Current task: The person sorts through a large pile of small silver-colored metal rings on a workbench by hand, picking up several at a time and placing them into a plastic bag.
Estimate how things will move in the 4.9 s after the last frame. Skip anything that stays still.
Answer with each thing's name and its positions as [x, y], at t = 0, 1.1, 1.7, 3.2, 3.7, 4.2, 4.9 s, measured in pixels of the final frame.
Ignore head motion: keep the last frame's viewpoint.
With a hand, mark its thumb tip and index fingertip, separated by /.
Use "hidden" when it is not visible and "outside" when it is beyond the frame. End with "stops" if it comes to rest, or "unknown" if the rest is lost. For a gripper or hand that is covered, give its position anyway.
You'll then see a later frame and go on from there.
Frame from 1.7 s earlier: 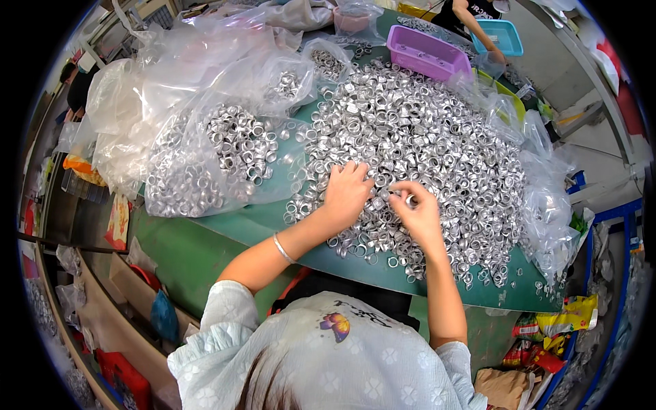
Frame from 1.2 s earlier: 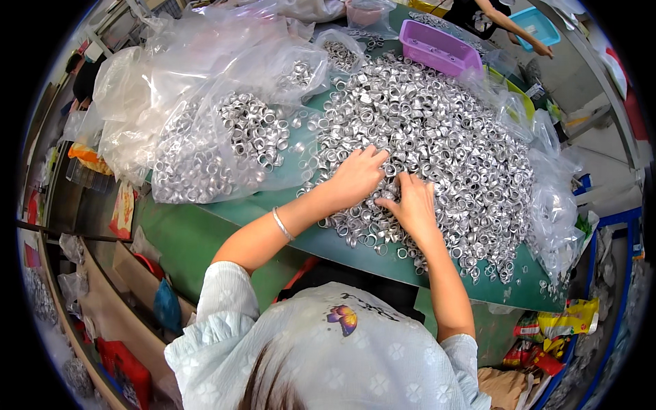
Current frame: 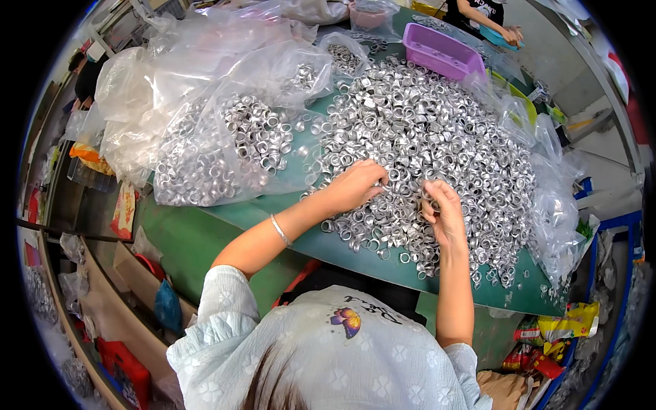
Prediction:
handful of silver rings: [430, 203] hidden [433, 187] [412, 196] hidden hidden hidden
handful of silver rings: hidden hidden [374, 173] [372, 229] [360, 199] hidden hidden
left hand: [379, 192]/[384, 181] [374, 191]/[394, 167] [369, 178]/[386, 153] [372, 209]/[393, 207] [360, 179]/[372, 180] [248, 144]/[223, 152] [388, 173]/[391, 162]
right hand: [426, 184]/[423, 190] [406, 189]/[410, 187] [430, 180]/[428, 173] [395, 194]/[406, 188] [359, 211]/[369, 178] [413, 203]/[414, 194] [393, 188]/[400, 165]

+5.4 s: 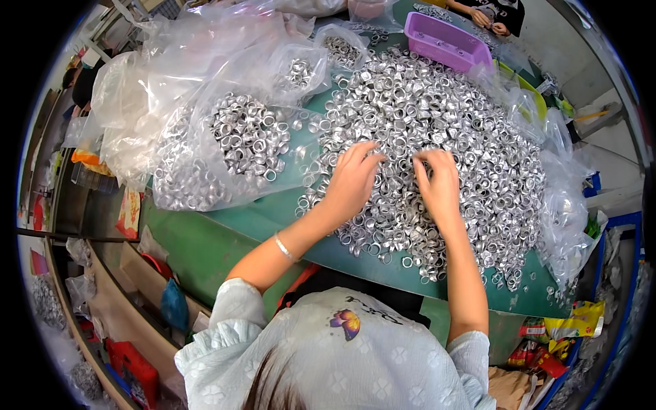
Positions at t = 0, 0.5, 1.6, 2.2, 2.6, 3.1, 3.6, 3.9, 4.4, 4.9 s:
handful of silver rings: hidden hidden hidden hidden hidden hidden hidden [409, 144] [420, 153] [437, 157]
left hand: [373, 172]/[384, 158] [372, 193]/[389, 178] [368, 167]/[375, 161] [359, 168]/[366, 170] [346, 142]/[349, 123] [356, 174]/[366, 161] [335, 151]/[345, 133] [335, 150]/[342, 132] [349, 172]/[354, 148] [328, 158]/[347, 150]
right hand: [416, 164]/[418, 160] [404, 149]/[404, 143] [397, 130]/[409, 128] [401, 130]/[410, 131] [431, 145]/[418, 134] [400, 162]/[402, 155] [372, 141]/[372, 132] [409, 141]/[411, 138] [421, 151]/[419, 147] [446, 144]/[431, 139]

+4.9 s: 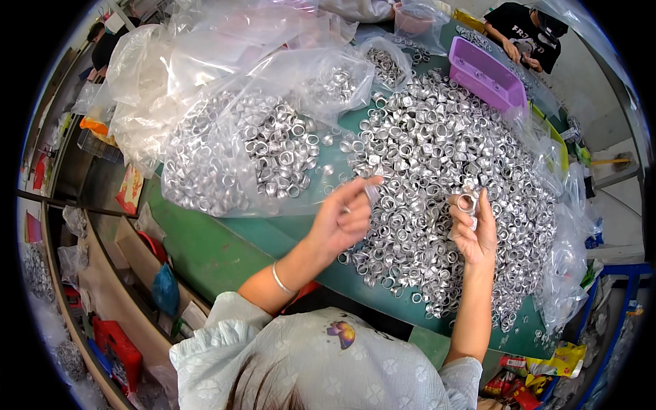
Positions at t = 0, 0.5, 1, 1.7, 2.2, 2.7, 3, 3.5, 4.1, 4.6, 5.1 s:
handful of silver rings: [466, 204] [448, 208] [427, 212] hidden hidden hidden hidden hidden hidden hidden hidden
handful of silver rings: [370, 195] [354, 240] [348, 204] hidden hidden hidden hidden hidden hidden hidden hidden
clump of silver rings: hidden hidden hidden hidden [444, 123] [443, 131] [438, 139] [435, 177] [421, 211] hidden hidden
left hand: [362, 188]/[382, 183] [368, 235]/[374, 223] [343, 184]/[354, 175] [368, 122]/[343, 95] [443, 128]/[427, 112] [448, 135]/[438, 122] [445, 145]/[438, 131] [435, 189]/[442, 163] [402, 223]/[421, 217] [398, 221]/[415, 219] [403, 203]/[413, 196]
right hand: [477, 192]/[464, 185] [424, 207]/[426, 199] [436, 195]/[420, 179] [443, 156]/[438, 149] [452, 127]/[464, 126] [450, 122]/[455, 125] [446, 134]/[453, 131] [431, 186]/[438, 180] [423, 237]/[430, 219] [483, 228]/[484, 209] [468, 202]/[468, 190]

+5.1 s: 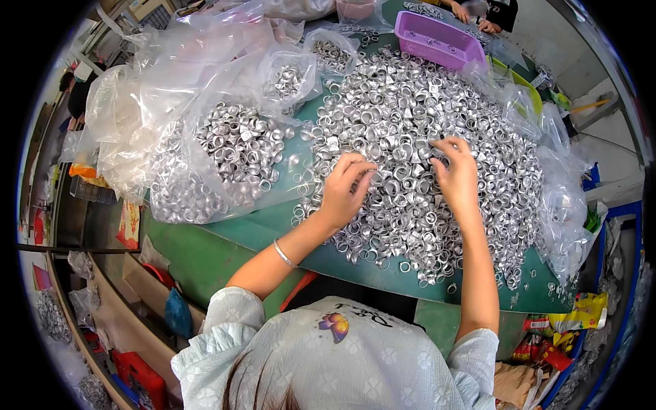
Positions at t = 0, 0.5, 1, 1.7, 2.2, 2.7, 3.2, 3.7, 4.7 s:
handful of silver rings: hidden [465, 189] [448, 174] [426, 156] [428, 172] [427, 169] [429, 169] [436, 180] [436, 184]
handful of silver rings: hidden hidden [357, 142] [393, 153] [391, 162] [396, 166] [395, 164] [396, 174] [404, 187]
left hand: [368, 174]/[374, 165] [375, 159]/[374, 142] [367, 121]/[371, 140] [398, 164]/[398, 146] [408, 173]/[409, 154] [406, 171]/[410, 166] [413, 177]/[414, 155] [407, 182]/[417, 161] [408, 169]/[406, 174]
right hand: [435, 160]/[433, 148] [460, 176]/[454, 161] [426, 188]/[428, 182] [416, 160]/[419, 138] [417, 176]/[425, 156] [420, 176]/[431, 158] [422, 176]/[432, 154] [424, 183]/[431, 164] [428, 180]/[419, 189]

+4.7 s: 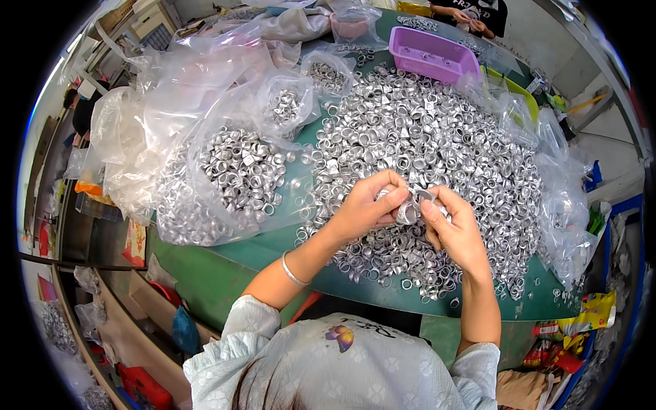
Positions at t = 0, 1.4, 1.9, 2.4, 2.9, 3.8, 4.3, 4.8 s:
handful of silver rings: [432, 204] [426, 205] [427, 208] [436, 224] [433, 235] [439, 236] [443, 234] [436, 239]
handful of silver rings: [401, 208] [393, 205] [394, 206] [399, 214] [408, 221] [399, 225] [406, 224] [406, 225]
left hand: [404, 191]/[403, 195] [404, 215]/[408, 193] [405, 214]/[411, 194] [409, 227]/[414, 206] [415, 235]/[423, 209] [408, 235]/[413, 213] [411, 231]/[421, 220] [413, 230]/[418, 211]
right hand: [423, 200]/[416, 209] [426, 198]/[412, 211] [419, 211]/[414, 198] [419, 226]/[423, 215] [443, 223]/[427, 211] [421, 242]/[425, 231] [428, 243]/[430, 233] [432, 232]/[422, 222]

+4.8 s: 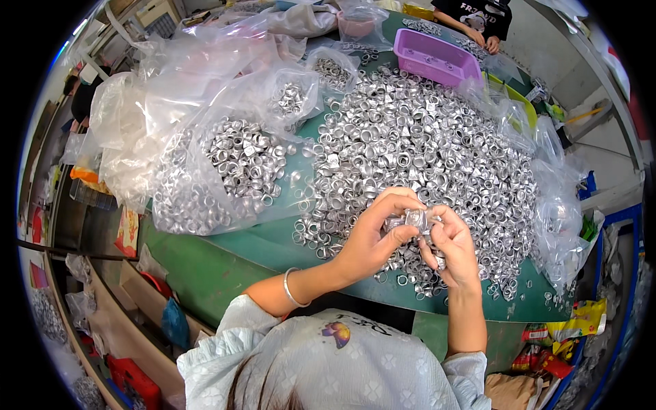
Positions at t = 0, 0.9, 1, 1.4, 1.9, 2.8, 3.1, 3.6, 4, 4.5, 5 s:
handful of silver rings: [435, 234] [439, 240] [432, 246] [440, 220] [427, 229] [430, 237] [426, 235] [429, 242] [427, 245] [425, 250] [421, 245]
handful of silver rings: [407, 219] [406, 223] [397, 213] [393, 226] [390, 226] [391, 230] [389, 232] [390, 235] [389, 240] [385, 239] [384, 241]
left hand: [414, 224]/[418, 206] [407, 216]/[417, 214] [399, 205]/[413, 204] [405, 215]/[412, 199] [409, 230]/[414, 214] [410, 239]/[404, 221] [410, 244]/[403, 225] [411, 252]/[407, 232] [409, 259]/[409, 242] [405, 249]/[403, 242] [406, 254]/[395, 245]
right hand: [431, 227]/[421, 218] [418, 240]/[426, 234] [413, 245]/[420, 239] [432, 220]/[431, 214] [426, 229]/[421, 215] [415, 243]/[429, 225] [422, 241]/[425, 226] [434, 241]/[428, 228] [429, 246]/[426, 231] [420, 254]/[425, 242] [419, 248]/[423, 239]

